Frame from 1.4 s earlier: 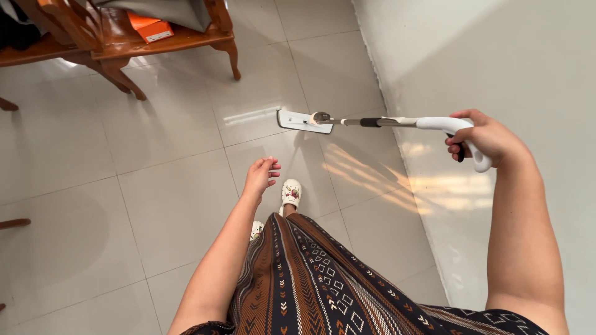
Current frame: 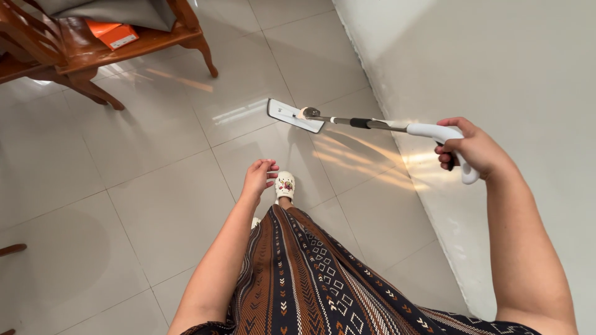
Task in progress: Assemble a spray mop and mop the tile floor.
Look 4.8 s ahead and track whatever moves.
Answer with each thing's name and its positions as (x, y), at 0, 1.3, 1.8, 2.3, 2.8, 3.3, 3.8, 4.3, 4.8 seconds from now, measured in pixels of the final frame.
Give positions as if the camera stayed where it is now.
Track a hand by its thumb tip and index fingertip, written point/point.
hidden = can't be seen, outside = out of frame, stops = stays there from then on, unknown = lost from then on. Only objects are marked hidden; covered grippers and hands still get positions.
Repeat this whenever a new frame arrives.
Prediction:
white flat spray mop: (360, 123) (357, 147) (349, 114) (318, 11) outside (292, 3) (312, 29) outside outside
left hand: (269, 161)/(274, 163) (271, 169)/(277, 170) (289, 150)/(294, 153) (285, 118)/(290, 120) (292, 109)/(296, 111) (277, 121)/(280, 123) (279, 118)/(283, 119) (279, 117)/(283, 118) (267, 133)/(271, 134)
right hand: (447, 147)/(439, 127) (438, 201)/(428, 161) (411, 170)/(409, 146) (347, 61)/(349, 52) (356, 24)/(350, 24) (334, 34)/(329, 32) (365, 60)/(357, 53) (288, 24)/(283, 15) outside

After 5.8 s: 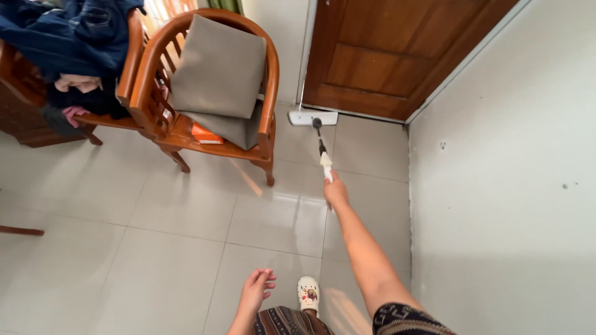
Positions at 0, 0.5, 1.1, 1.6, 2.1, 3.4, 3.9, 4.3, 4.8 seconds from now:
white flat spray mop: (322, 148) (359, 206) (372, 170) (375, 157) (343, 198) (318, 142) (333, 233) (325, 232) (326, 238)
left hand: (268, 271)/(273, 272) (280, 251)/(286, 253) (287, 256)/(292, 258) (290, 252)/(295, 254) (280, 255)/(286, 256) (269, 254)/(275, 256) (270, 281)/(276, 283) (272, 299)/(278, 300) (241, 319)/(248, 319)
right hand: (327, 179)/(331, 171) (384, 263)/(388, 249) (382, 207)/(383, 199) (384, 192)/(387, 184) (368, 254)/(367, 239) (347, 175)/(351, 165) (364, 301)/(363, 284) (359, 287)/(355, 272) (355, 299)/(355, 280)

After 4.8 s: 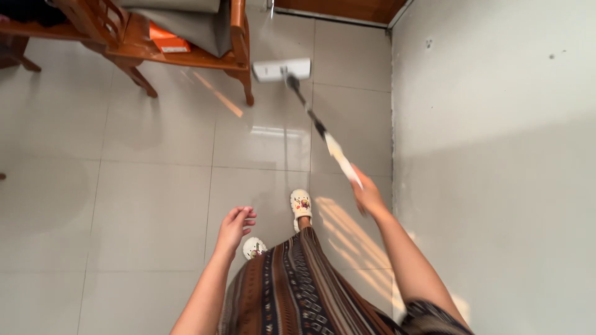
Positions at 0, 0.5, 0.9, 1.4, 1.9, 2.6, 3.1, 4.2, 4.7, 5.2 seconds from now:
white flat spray mop: (320, 128) (332, 156) (334, 91) (412, 196) (401, 84) (453, 208) (447, 101) (467, 215) (468, 278) (459, 169)
left hand: (246, 209)/(252, 210) (263, 199)/(270, 200) (260, 215)/(266, 217) (342, 186)/(344, 190) (323, 196)/(326, 197) (385, 180)/(387, 183) (352, 191)/(354, 192) (365, 250)/(367, 250) (370, 281)/(373, 281) (366, 277)/(368, 276)
right hand: (352, 179)/(351, 164) (368, 217)/(368, 202) (354, 131)/(359, 121) (467, 273)/(464, 264) (423, 120)/(421, 116) (514, 289)/(508, 280) (475, 142)/(470, 137) (507, 274)/(504, 267) outside (481, 220)/(474, 202)

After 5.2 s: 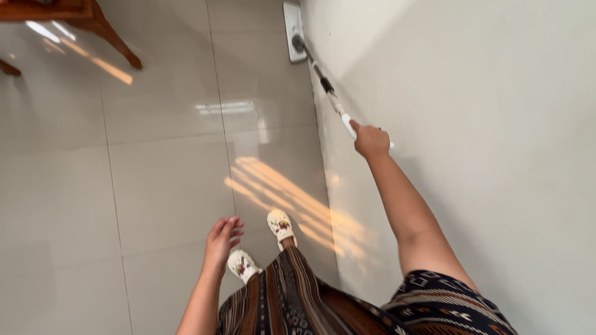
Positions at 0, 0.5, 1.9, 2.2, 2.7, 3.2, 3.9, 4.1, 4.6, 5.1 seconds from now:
white flat spray mop: (327, 86) (356, 216) (318, 215) (299, 214) (205, 102) (288, 221) (175, 42) (141, 5) (177, 104) (228, 297)
left hand: (231, 221)/(238, 220) (280, 211)/(285, 212) (243, 227)/(250, 228) (240, 232)/(247, 232) (186, 271)/(194, 268) (184, 244)/(193, 241) (128, 208)/(140, 206) (124, 205)/(136, 204) (118, 235)/(129, 232) (167, 292)/(176, 291)
right hand: (359, 138)/(351, 120) (418, 324)/(396, 286) (387, 298)/(382, 289) (364, 297)/(359, 283) (243, 140)/(241, 132) (367, 282)/(369, 266) (225, 85)/(232, 82) (182, 45)/(192, 47) (222, 157)/(228, 153) outside

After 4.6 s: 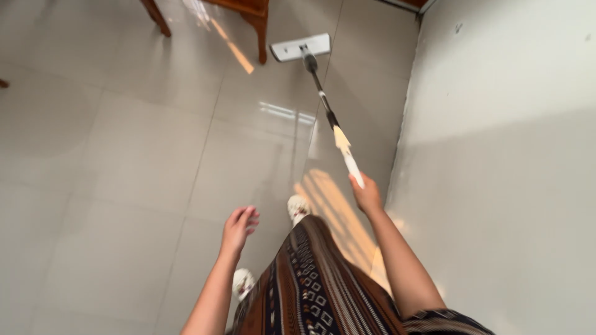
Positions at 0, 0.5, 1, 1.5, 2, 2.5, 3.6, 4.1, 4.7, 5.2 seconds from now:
white flat spray mop: (332, 119) (329, 303) (294, 209) outside (319, 274) outside outside outside (403, 290) outside
left hand: (249, 209)/(254, 210) (268, 275)/(272, 277) (253, 317)/(257, 316) outside outside outside outside outside outside outside
right hand: (353, 176)/(355, 174) outside (318, 260)/(320, 257) outside (340, 332)/(345, 325) outside outside outside outside outside

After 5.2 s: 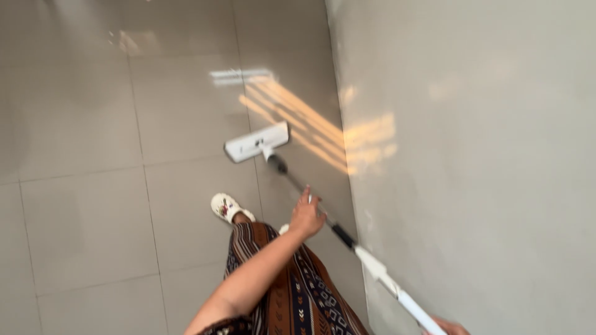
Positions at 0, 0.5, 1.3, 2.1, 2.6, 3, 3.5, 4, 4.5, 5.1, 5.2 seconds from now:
white flat spray mop: (344, 236) (207, 106) (149, 89) outside outside outside outside (4, 66) outside outside outside
left hand: (324, 212)/(318, 196) (241, 200)/(234, 191) (114, 173)/(107, 167) outside outside outside outside outside outside outside outside
right hand: (424, 327)/(420, 313) (262, 154)/(274, 159) (208, 132)/(229, 138) outside (49, 13)/(68, 29) (15, 30)/(33, 49) outside/(40, 1) (52, 113)/(74, 128) outside outside outside

